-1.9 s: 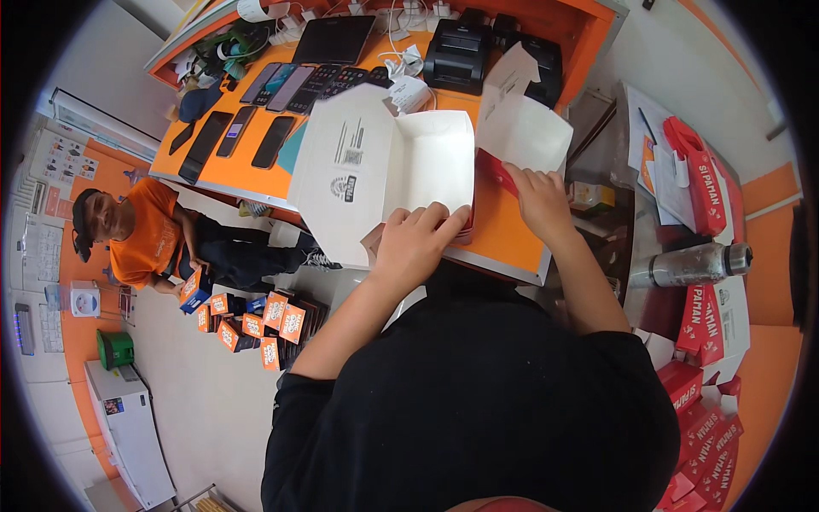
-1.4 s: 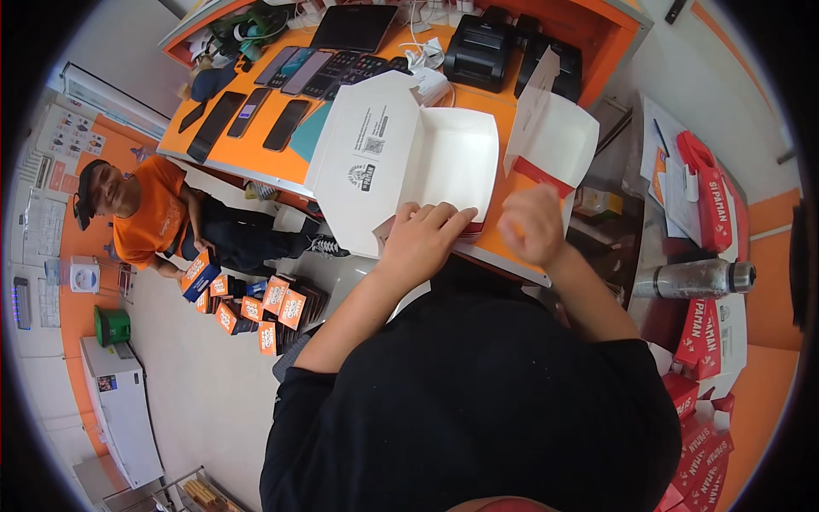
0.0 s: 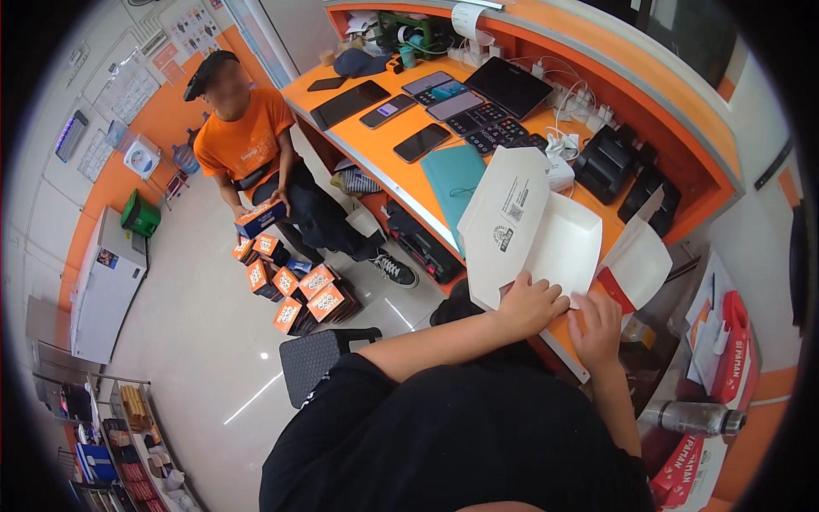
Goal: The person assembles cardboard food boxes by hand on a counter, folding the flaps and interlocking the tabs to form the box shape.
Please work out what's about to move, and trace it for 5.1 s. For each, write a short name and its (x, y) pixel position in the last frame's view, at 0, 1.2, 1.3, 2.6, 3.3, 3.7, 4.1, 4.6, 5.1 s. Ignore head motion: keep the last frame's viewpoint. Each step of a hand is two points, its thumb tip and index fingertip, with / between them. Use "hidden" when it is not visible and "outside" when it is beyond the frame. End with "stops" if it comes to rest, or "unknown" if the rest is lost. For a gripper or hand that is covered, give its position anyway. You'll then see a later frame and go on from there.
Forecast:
stack of nested red and white food boxes: (544, 241) (539, 250) (539, 254) (521, 237) (511, 233) (507, 231) (511, 231) (502, 233) (494, 236)
red and white cardboard food box: (633, 262) (633, 262) (633, 262) (590, 239) (570, 237) (569, 237) (576, 242) (569, 238) (565, 240)
left hand: (551, 305)/(555, 299) (535, 294)/(524, 286) (536, 294)/(525, 287) (530, 304)/(540, 299) (534, 321)/(547, 310) (539, 322)/(548, 312) (534, 320)/(550, 306) (533, 327)/(551, 310) (534, 327)/(549, 315)
right hand: (569, 312)/(571, 304) (549, 232)/(562, 191) (550, 234)/(563, 192) (627, 301)/(638, 273) (569, 288)/(577, 276) (563, 284)/(569, 274) (572, 291)/(580, 276) (565, 291)/(571, 276) (561, 284)/(568, 271)

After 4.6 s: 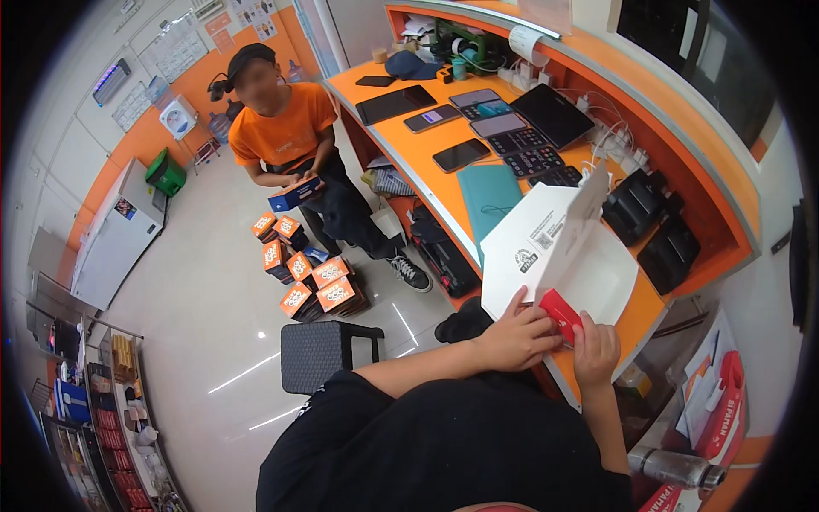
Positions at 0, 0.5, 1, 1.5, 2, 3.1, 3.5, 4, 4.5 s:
stack of nested red and white food boxes: (525, 256) (517, 258) (519, 254) (516, 264) (499, 263) (521, 243) (524, 238) (514, 247) (576, 270)
left hand: (538, 352)/(558, 338) (539, 353)/(556, 343) (542, 346)/(557, 336) (543, 352)/(552, 345) (543, 325)/(552, 323) (539, 313)/(555, 306) (531, 301)/(544, 295) (516, 299)/(537, 284) (520, 304)/(540, 283)
right hand: (575, 322)/(584, 308) (572, 315)/(581, 303) (574, 314)/(580, 302) (572, 340)/(582, 338) (585, 331)/(591, 321) (584, 323)/(586, 305) (557, 289)/(553, 277) (555, 306)/(551, 280) (550, 308)/(548, 270)

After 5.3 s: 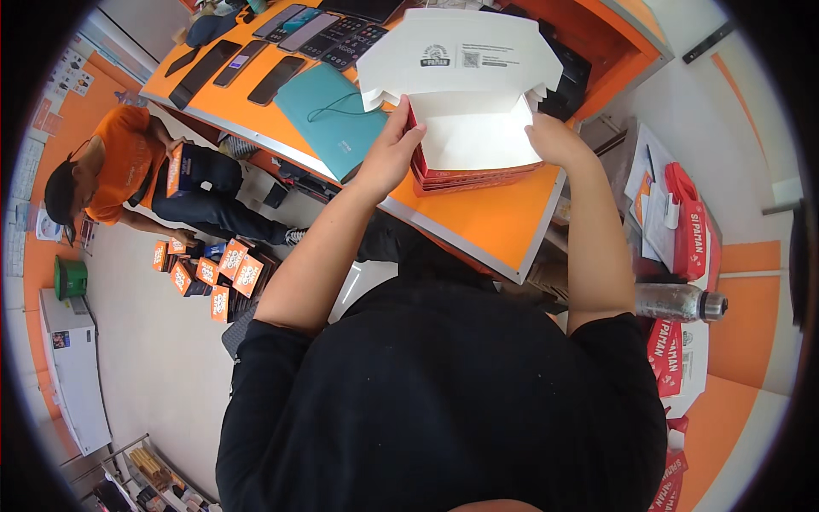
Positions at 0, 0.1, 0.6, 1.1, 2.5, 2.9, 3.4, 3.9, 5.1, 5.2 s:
stack of nested red and white food boxes: (473, 138) (475, 137) (469, 134) (471, 136) (495, 106) (491, 100) (477, 88) (485, 87) (502, 148) (495, 143)
red and white cardboard food box: (696, 237) (696, 237) (696, 237) (696, 237) (696, 237) (696, 237) (696, 237) (696, 237) (751, 204) (735, 164)
left hand: (422, 124)/(403, 98) (421, 125)/(404, 100) (464, 200)/(455, 149) (458, 200)/(445, 157) (446, 92)/(427, 90) (438, 88)/(428, 65) (424, 86)/(420, 69) (430, 110)/(427, 89) (465, 196)/(484, 195) (466, 195)/(484, 191)
right hand: (525, 124)/(530, 125) (523, 129)/(526, 133) (511, 118)/(522, 85) (511, 136)/(520, 97) (555, 137)/(550, 141) (521, 132)/(536, 121) (501, 129)/(534, 110) (739, 330)/(747, 327) (723, 200)/(725, 221) (712, 191)/(713, 202)

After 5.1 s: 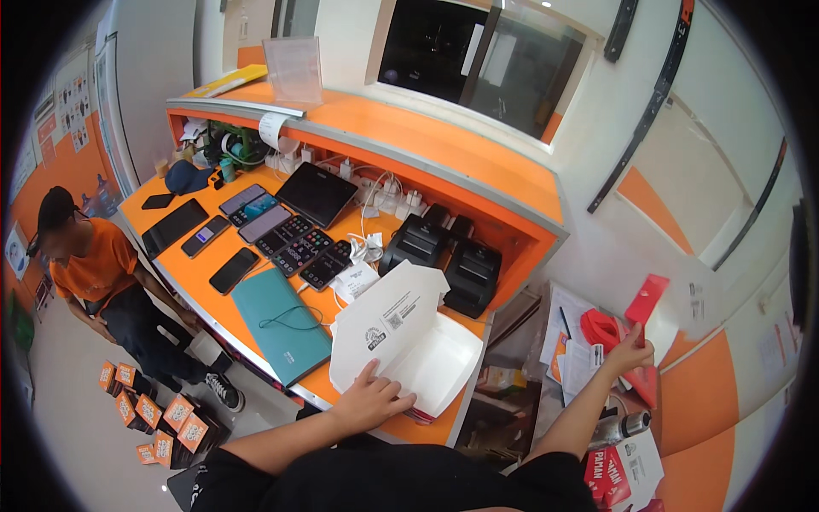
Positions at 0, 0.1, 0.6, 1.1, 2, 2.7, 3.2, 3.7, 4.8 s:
stack of nested red and white food boxes: (420, 356) (414, 353) (351, 350) (351, 360) (349, 365) (340, 353) (340, 342) (357, 331) (383, 354)
red and white cardboard food box: (665, 307) (637, 293) (413, 330) (412, 333) (406, 320) (408, 315) (412, 313) (418, 311) (402, 325)
left hand: (391, 399)/(407, 396) (391, 398)/(407, 394) (390, 381)/(398, 370) (391, 399)/(399, 379) (403, 403)/(414, 378) (394, 394)/(408, 377) (392, 395)/(406, 380) (381, 391)/(386, 369) (382, 402)/(389, 369)
right hand: (635, 323)/(642, 337) (614, 333)/(620, 337) (444, 389)/(457, 375) (433, 381)/(442, 373) (431, 367)/(438, 361) (423, 363)/(431, 358) (400, 367)/(398, 356) (387, 359)/(387, 356) (432, 309)/(435, 287)

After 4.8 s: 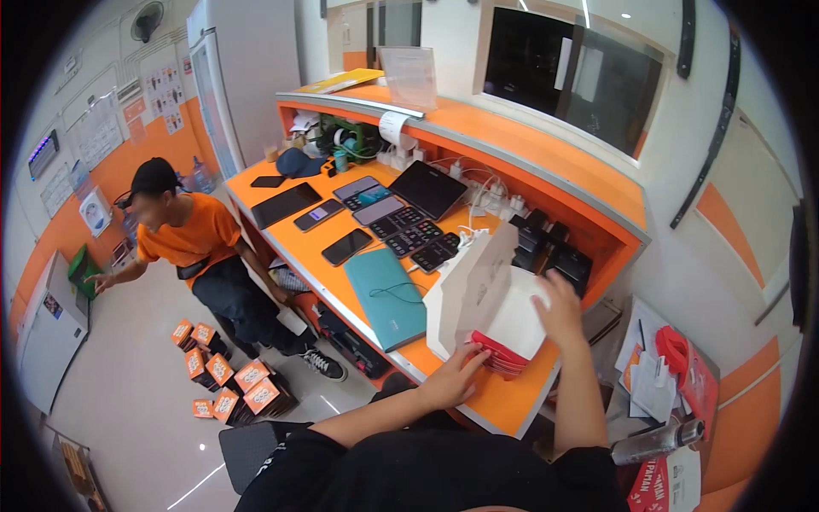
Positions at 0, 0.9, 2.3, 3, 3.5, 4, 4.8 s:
stack of nested red and white food boxes: (486, 335) (526, 350) (471, 320) (499, 335) (509, 347) (513, 346) (502, 351)
red and white cardboard food box: (507, 314) (526, 346) hidden hidden hidden hidden hidden
left hand: (474, 381)/(490, 349) (489, 321)/(482, 322) (447, 365)/(432, 284) (460, 387)/(470, 325) (470, 388)/(511, 325) (476, 383)/(511, 332) (469, 386)/(500, 334)
right hand: (536, 301)/(541, 282) (572, 346)/(577, 342) (491, 325)/(481, 319) (549, 329)/(534, 317) (543, 327)/(531, 320) (542, 318)/(527, 318) (500, 362)/(502, 341)

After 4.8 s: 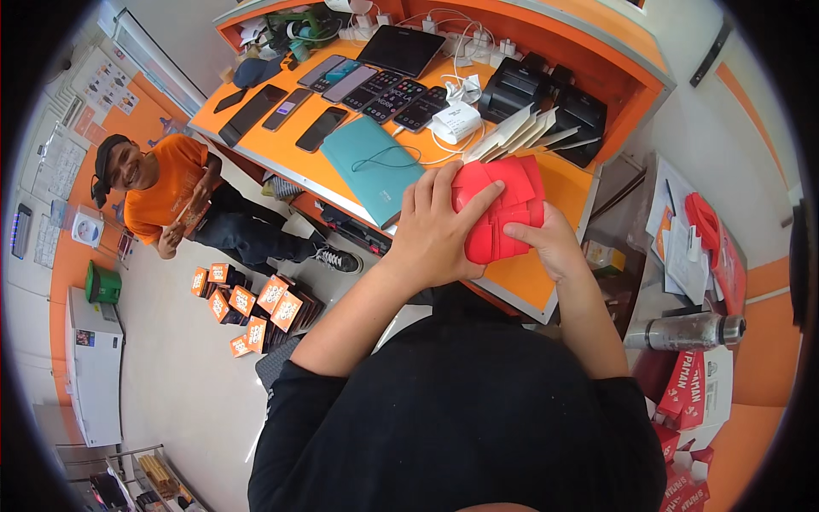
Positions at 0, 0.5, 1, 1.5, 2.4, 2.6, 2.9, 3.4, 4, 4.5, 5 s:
stack of nested red and white food boxes: (502, 205) (501, 194) (496, 189) (533, 167) (540, 158) stops
small bunch of nested red and white food boxes: hidden hidden hidden (448, 190) (411, 196) (416, 199) (414, 198) (422, 204) (424, 204) (431, 207) (438, 219)
left hand: (475, 255)/(499, 184) (474, 243)/(483, 165) (480, 243)/(480, 161) (462, 240)/(450, 160) (440, 260)/(401, 199) (439, 257)/(406, 196) (445, 254)/(409, 195) (449, 261)/(421, 196) (451, 254)/(419, 191) (449, 257)/(418, 189) (442, 286)/(441, 220)
right hand: (506, 221)/(505, 194) (516, 196)/(520, 170) (500, 215)/(530, 165) (547, 187)/(568, 141) (424, 237)/(419, 239) (430, 230)/(425, 234) (433, 225)/(432, 231) (435, 225)/(431, 229) (438, 210)/(435, 211) (446, 205)/(441, 206) (455, 208)/(443, 204)

